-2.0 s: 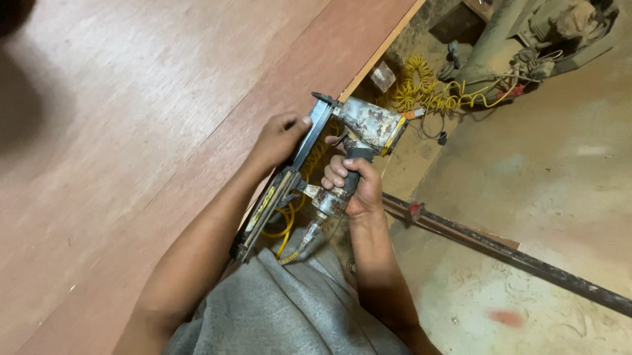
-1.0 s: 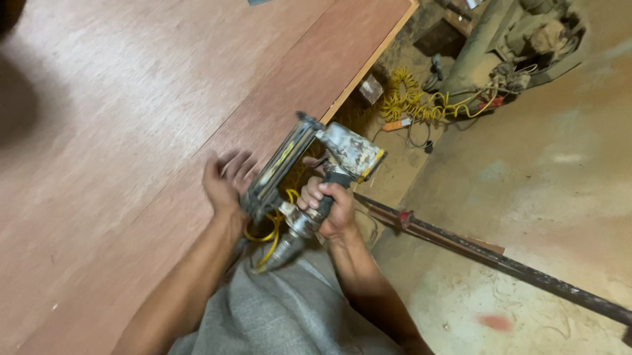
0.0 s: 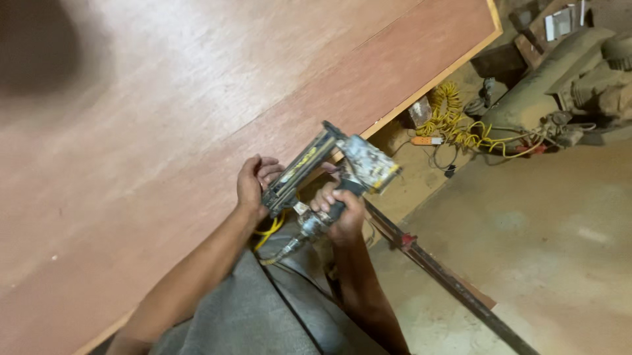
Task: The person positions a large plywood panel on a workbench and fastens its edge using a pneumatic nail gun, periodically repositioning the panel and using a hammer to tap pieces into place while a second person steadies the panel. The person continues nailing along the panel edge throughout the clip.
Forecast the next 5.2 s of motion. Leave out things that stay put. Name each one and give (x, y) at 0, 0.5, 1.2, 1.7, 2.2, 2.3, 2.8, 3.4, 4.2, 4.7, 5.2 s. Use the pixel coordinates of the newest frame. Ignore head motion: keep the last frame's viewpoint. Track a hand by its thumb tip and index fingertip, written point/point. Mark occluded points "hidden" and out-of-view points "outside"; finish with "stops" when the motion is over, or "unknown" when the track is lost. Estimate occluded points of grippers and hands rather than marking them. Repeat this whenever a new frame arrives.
worn pneumatic nail gun: (336, 176) (365, 203) (384, 268) (362, 263) (324, 199) (311, 185) (285, 155) (286, 155) (258, 172) (238, 186) (217, 203)
left hand: (260, 158)/(275, 163) (312, 212)/(311, 195) (312, 259)/(303, 247) (301, 216)/(318, 212) (294, 185)/(295, 188) (283, 174)/(283, 175) (257, 156)/(255, 142) (257, 155)/(256, 141) (231, 173)/(231, 158) (208, 187)/(210, 171) (186, 204)/(191, 186)
right hand: (336, 194)/(325, 168) (360, 213)/(358, 198) (393, 280)/(394, 252) (362, 273)/(363, 252) (321, 207)/(315, 190) (307, 192)/(300, 177) (279, 163)/(270, 156) (282, 160)/(275, 157) (251, 179)/(246, 175) (230, 194)/(225, 190) (210, 210)/(205, 204)

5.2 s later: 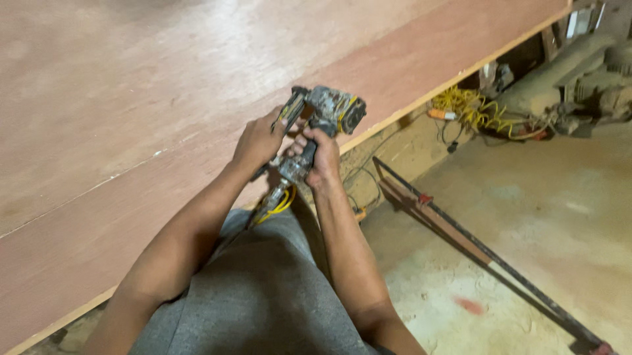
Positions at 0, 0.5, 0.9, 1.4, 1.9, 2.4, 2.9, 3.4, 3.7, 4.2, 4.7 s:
worn pneumatic nail gun: (313, 125) (302, 132) (275, 145) (247, 163) (220, 175) (187, 196) (156, 213) (139, 219) (137, 218) (137, 225) (193, 201)
left hand: (283, 121)/(283, 106) (273, 124)/(274, 107) (254, 136)/(252, 119) (230, 151)/(231, 133) (210, 164)/(209, 144) (184, 180)/(186, 160) (160, 192)/(164, 171) (148, 198)/(153, 176) (145, 197)/(151, 175) (148, 204)/(152, 184) (131, 213)/(104, 182)
right hand: (308, 131)/(300, 124) (296, 133)/(289, 126) (277, 146)/(271, 140) (255, 161)/(249, 154) (231, 175)/(224, 168) (210, 190)/(204, 183) (187, 203)/(180, 194) (174, 207)/(167, 198) (171, 206)/(165, 198) (171, 212)/(166, 205) (215, 194)/(227, 181)

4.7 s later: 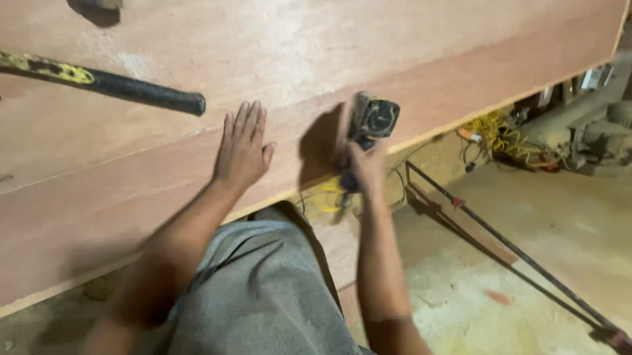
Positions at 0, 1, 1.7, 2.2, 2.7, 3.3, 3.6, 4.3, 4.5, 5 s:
worn pneumatic nail gun: (367, 133) (380, 82) (380, 82) (380, 82) (380, 82) (380, 82) (380, 82) (380, 82) (383, 82) (354, 157)
claw hammer with black and yellow handle: (79, 76) (79, 76) (368, 126) (322, 155) (324, 102) (309, 153) (314, 108) (265, 57) stops
left hand: (272, 146)/(262, 112) (271, 142)/(263, 108) (281, 146)/(277, 113) (279, 151)/(276, 118) (270, 150)/(256, 116) (260, 154)/(242, 121) (260, 152)/(240, 120) (255, 157)/(235, 125) (254, 158)/(235, 125) (279, 167)/(267, 140)
right hand: (348, 143)/(358, 134) (204, 120)/(205, 93) (352, 148)/(342, 159) (331, 165)/(330, 180) (331, 122)/(325, 141) (315, 162)/(316, 172) (321, 122)/(321, 133) (368, 73)/(391, 61) (352, 94)/(398, 72) (342, 163)/(340, 154)

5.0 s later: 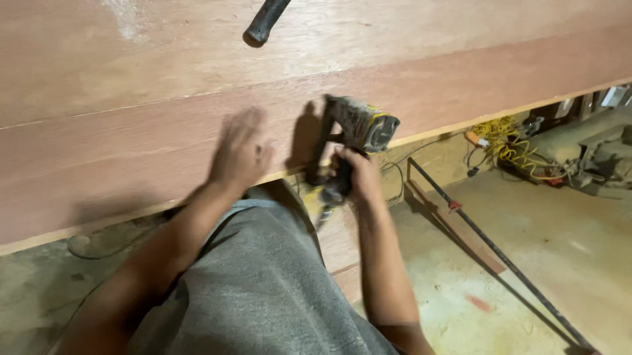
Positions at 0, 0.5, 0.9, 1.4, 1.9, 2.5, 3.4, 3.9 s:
worn pneumatic nail gun: (350, 140) (306, 132) (303, 131) (279, 134) (233, 143) (174, 161) (276, 65) (276, 68)
left hand: (271, 142)/(261, 111) (276, 141)/(269, 109) (275, 138)/(266, 108) (255, 142)/(247, 111) (218, 149)/(211, 117) (171, 170)/(161, 135) (320, 106)/(296, 90) (317, 106)/(308, 104)
right hand: (339, 147)/(338, 137) (303, 135)/(292, 127) (304, 136)/(294, 129) (282, 140)/(274, 134) (244, 147)/(236, 140) (190, 166)/(185, 159) (293, 54)/(297, 79) (290, 64)/(299, 82)

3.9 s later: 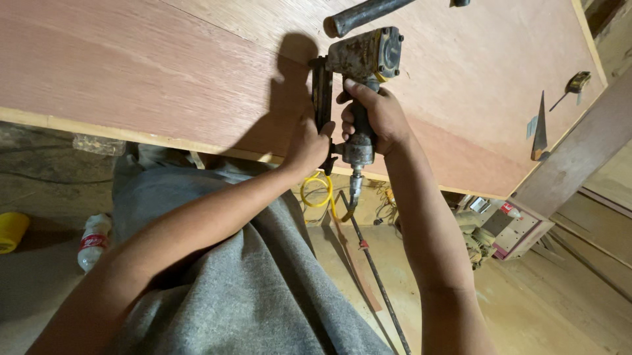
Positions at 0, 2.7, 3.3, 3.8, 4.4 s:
worn pneumatic nail gun: (354, 81) (423, 99) (421, 98) (405, 85) (226, 135)
claw hammer with black and yellow handle: (390, 5) (390, 59) (322, 26) stops
right hand: (350, 81)/(344, 98) (372, 54)/(365, 59) (388, 90)/(429, 93) (369, 81)/(408, 79) (221, 152)/(219, 143)

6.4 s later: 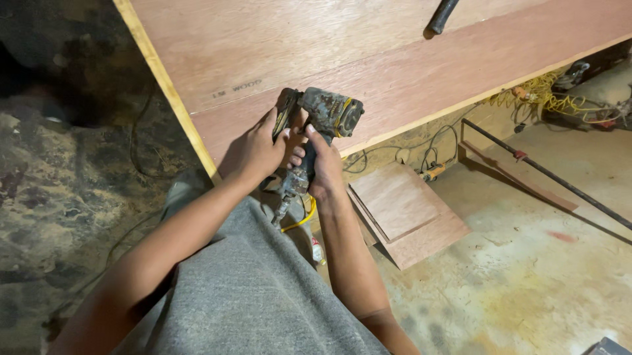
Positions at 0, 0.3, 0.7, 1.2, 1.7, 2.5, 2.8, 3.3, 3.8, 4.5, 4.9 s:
worn pneumatic nail gun: (312, 126) (300, 130) (276, 137) (253, 141) (275, 141) (453, 69) (445, 74) stops
claw hammer with black and yellow handle: (446, 8) (446, 8) (446, 8) (446, 8) (446, 8) (446, 8) outside (391, 95) (314, 122) (331, 129) (313, 134)
left hand: (285, 131)/(274, 105) (275, 137)/(265, 112) (256, 147)/(241, 122) (237, 151)/(221, 129) (244, 156)/(237, 145) (199, 114)/(180, 105) (200, 106)/(175, 103) (267, 120)/(245, 78) (281, 123)/(262, 83) (272, 135)/(253, 97) (273, 136)/(254, 101)
right hand: (310, 127)/(297, 132) (299, 132)/(290, 137) (273, 142)/(271, 148) (248, 150)/(247, 158) (272, 154)/(273, 153) (462, 44)/(470, 38) outside (388, 110)/(378, 130) (334, 136)/(329, 156) (340, 145)/(329, 160) (336, 144)/(331, 165)

